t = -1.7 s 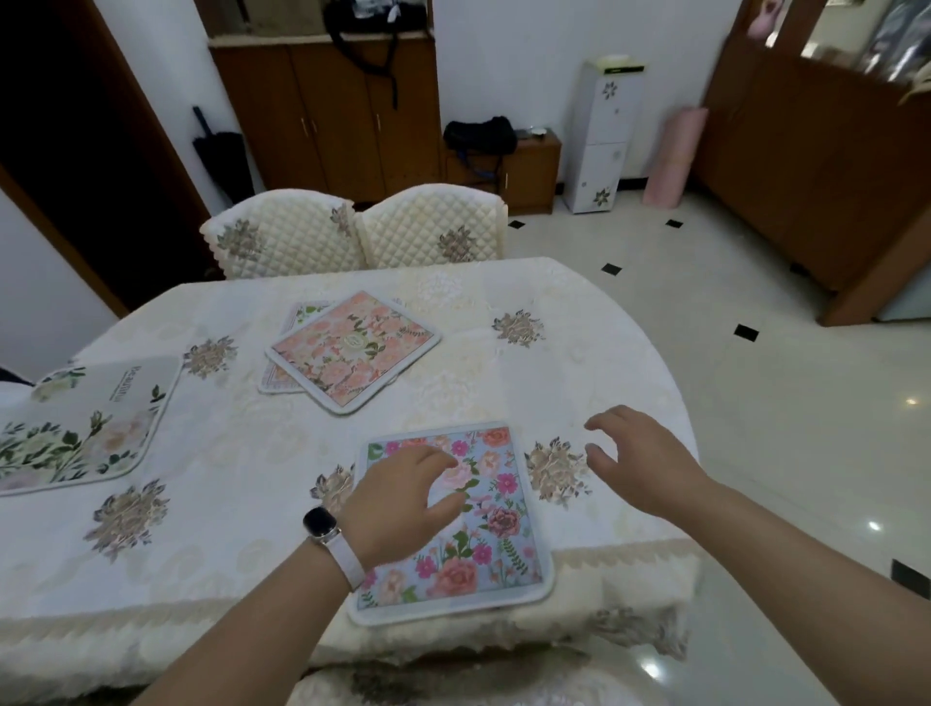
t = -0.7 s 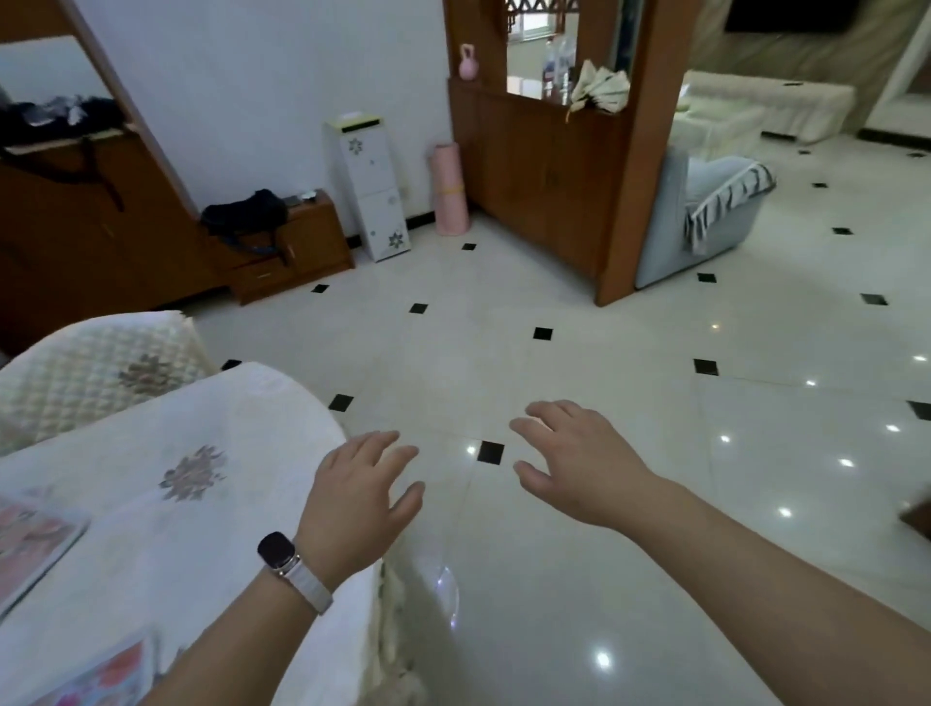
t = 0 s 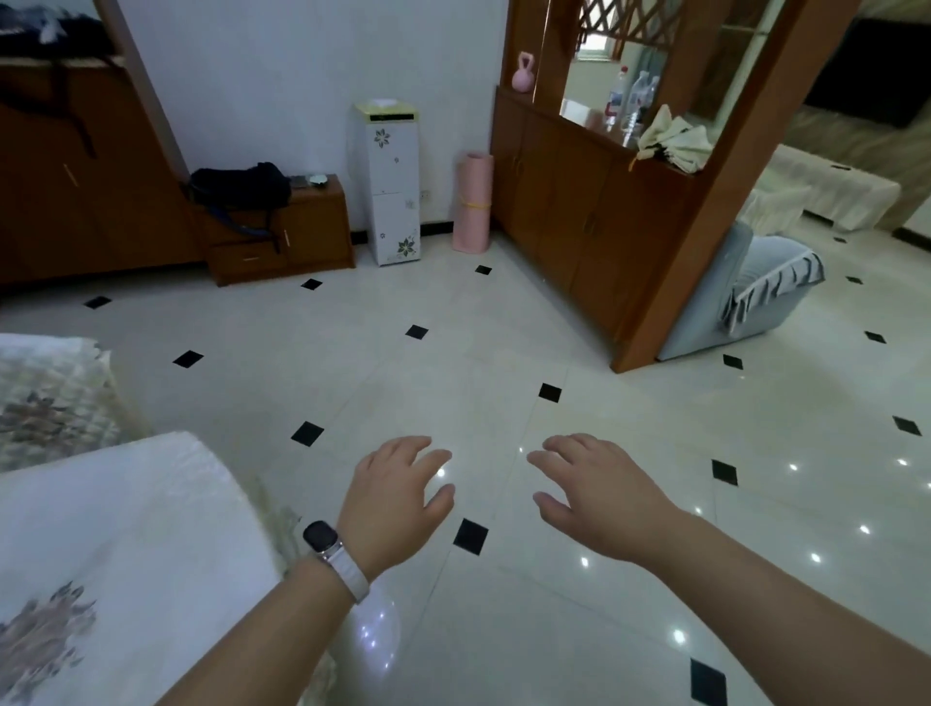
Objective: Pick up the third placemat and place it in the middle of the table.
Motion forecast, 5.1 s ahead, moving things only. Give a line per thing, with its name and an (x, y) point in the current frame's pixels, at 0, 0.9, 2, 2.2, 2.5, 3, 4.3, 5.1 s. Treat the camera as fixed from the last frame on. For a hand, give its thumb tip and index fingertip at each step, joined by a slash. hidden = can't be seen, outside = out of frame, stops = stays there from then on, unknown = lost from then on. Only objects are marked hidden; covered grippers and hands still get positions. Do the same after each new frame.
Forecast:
left hand: (447, 487)/(445, 456) (372, 304)/(363, 296) (70, 255)/(49, 260) outside outside outside outside outside
right hand: (536, 494)/(531, 457) (414, 278)/(402, 270) (155, 217)/(144, 216) (79, 212)/(62, 212) outside outside outside outside

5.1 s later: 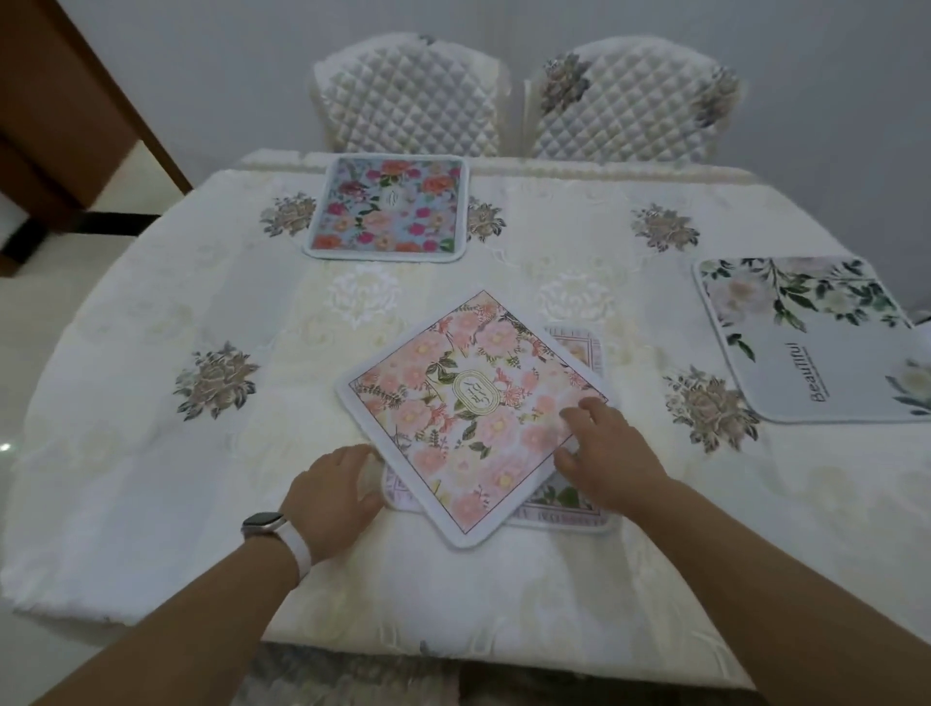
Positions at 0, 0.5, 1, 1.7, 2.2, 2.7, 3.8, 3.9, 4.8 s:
pink floral placemat: (474, 400) (477, 397) (452, 427) (464, 475) (446, 485) (430, 539) outside outside outside
left hand: (381, 489)/(369, 445) (395, 457)/(379, 417) (363, 461)/(339, 426) (348, 516)/(338, 486) (262, 547)/(245, 513) (166, 687)/(109, 668) unknown
right hand: (559, 447)/(565, 413) (554, 403)/(581, 361) (551, 445)/(554, 435) (566, 535)/(566, 510) (599, 607)/(610, 589) (650, 687)/(696, 692) outside unknown

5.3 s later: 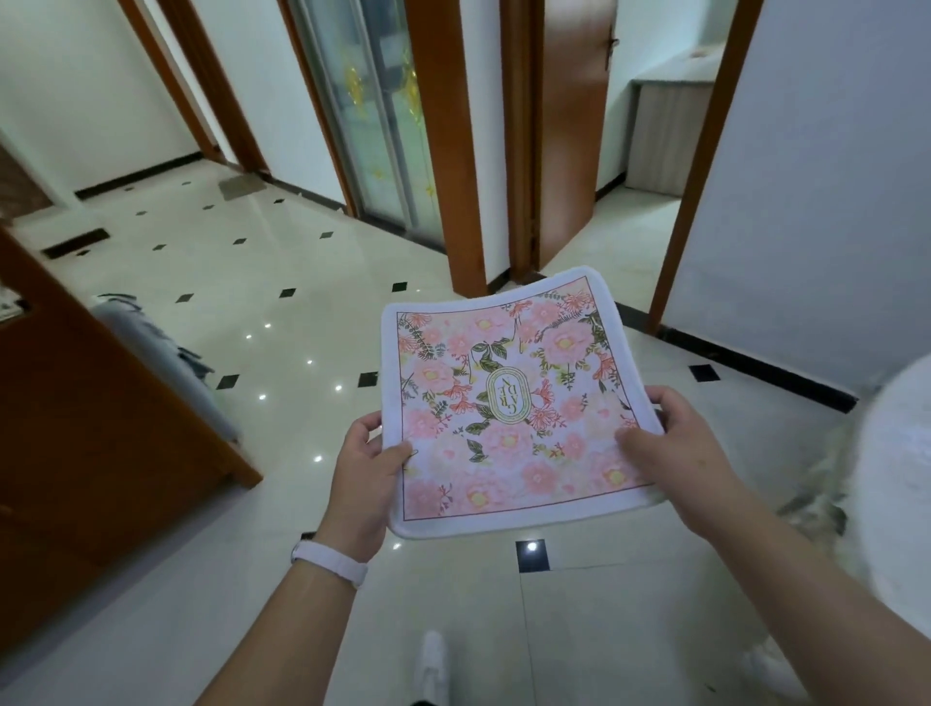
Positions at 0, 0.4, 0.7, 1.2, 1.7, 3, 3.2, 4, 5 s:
pink floral placemat: (509, 399) (510, 288) (548, 249) (678, 236) (819, 184) outside outside outside outside
left hand: (406, 443)/(396, 418) (439, 309)/(436, 290) (483, 263)/(481, 245) (612, 238)/(614, 223) (737, 190)/(741, 177) outside outside outside outside
right hand: (621, 429)/(621, 400) (585, 320)/(586, 296) (608, 282)/(614, 257) (732, 276)/(743, 259) (881, 219)/(895, 203) outside outside outside outside

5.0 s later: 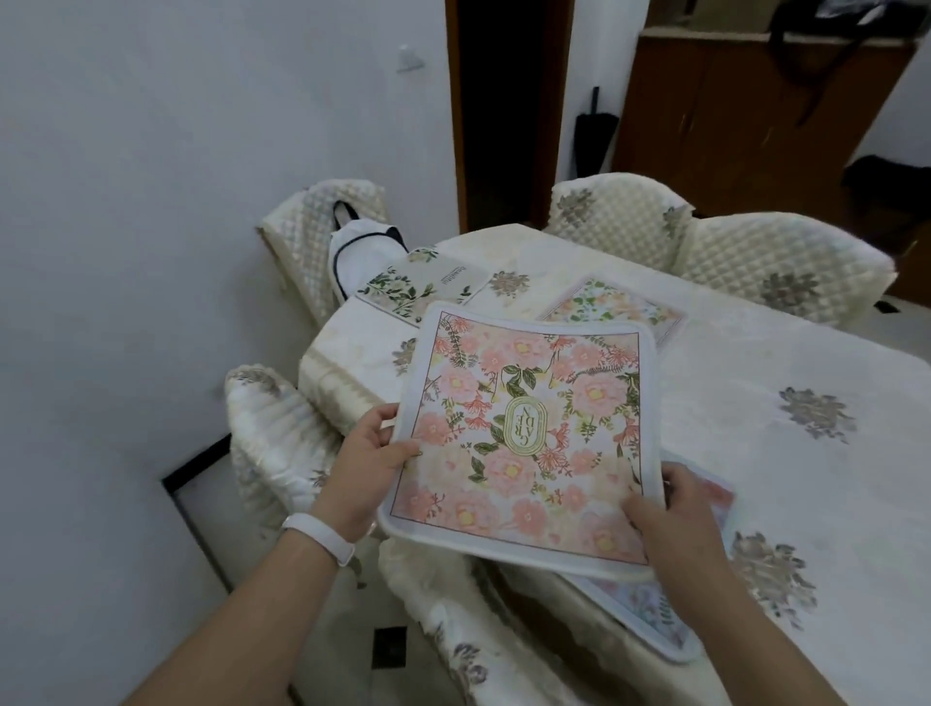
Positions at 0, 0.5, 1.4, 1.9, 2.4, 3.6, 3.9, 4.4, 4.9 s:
pink floral placemat: (524, 432) (475, 400) (445, 388) (469, 389) (448, 374) (462, 395) (447, 395) (438, 398) (449, 396)
left hand: (417, 446)/(414, 416) (386, 395)/(385, 373) (384, 361)/(391, 345) (391, 382)/(397, 376) (399, 401)/(402, 372) (407, 403)/(410, 391) (397, 406)/(399, 382) (379, 385)/(391, 365) (391, 367)/(396, 351)
right hand: (623, 498)/(628, 475) (540, 442)/(543, 424) (459, 429)/(462, 421) (469, 432)/(474, 420) (414, 406)/(424, 406) (454, 444)/(458, 439) (431, 433)/(443, 431) (470, 431)/(483, 425) (460, 438)/(464, 436)

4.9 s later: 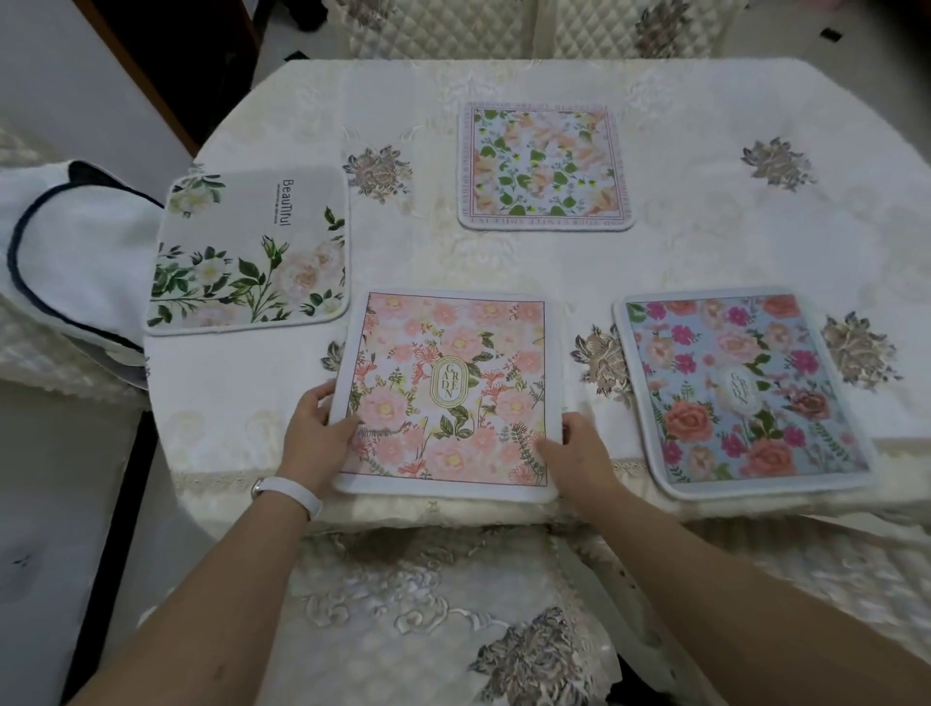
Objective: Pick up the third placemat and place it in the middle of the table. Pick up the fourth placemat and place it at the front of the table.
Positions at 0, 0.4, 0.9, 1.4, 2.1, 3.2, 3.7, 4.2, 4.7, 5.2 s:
left hand: (355, 414)/(340, 386) (353, 457)/(334, 420) (376, 503)/(337, 437) (378, 518)/(346, 443) (432, 471)/(434, 439) outside outside outside outside outside
right hand: (538, 438)/(541, 433) (542, 445)/(543, 425) (524, 478)/(553, 421) (522, 505)/(541, 437) (642, 438)/(637, 402) outside outside outside outside outside

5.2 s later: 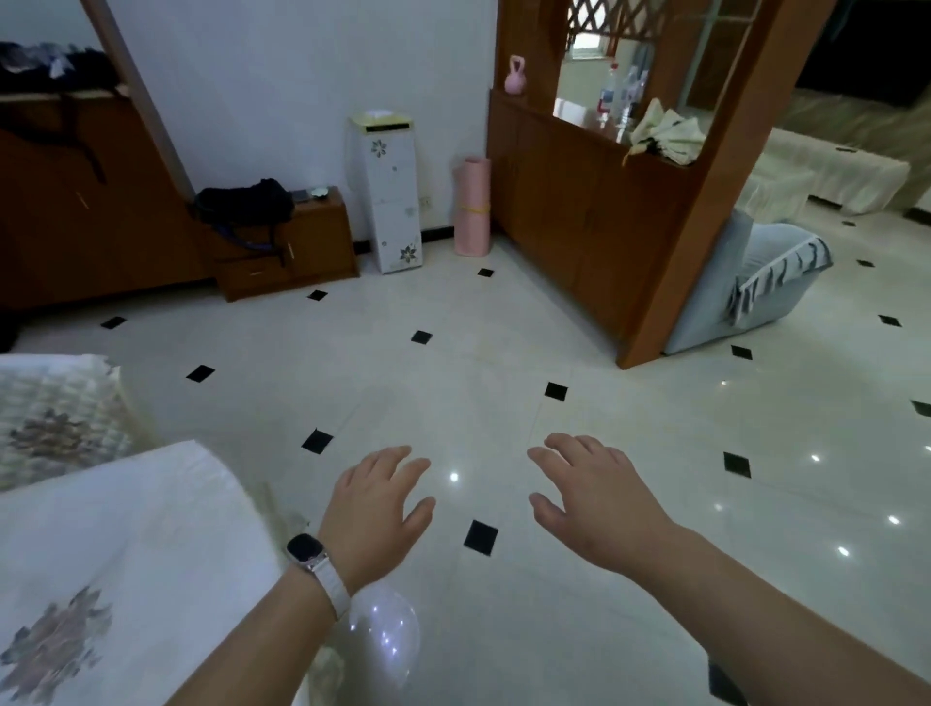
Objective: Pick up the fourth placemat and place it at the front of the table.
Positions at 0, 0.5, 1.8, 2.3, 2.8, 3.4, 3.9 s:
left hand: (428, 501)/(423, 463) (343, 392)/(334, 370) (147, 269)/(135, 271) (24, 287)/(11, 297) outside outside outside
right hand: (534, 494)/(531, 450) (416, 345)/(415, 323) (195, 249)/(186, 250) (62, 250)/(47, 250) outside outside outside

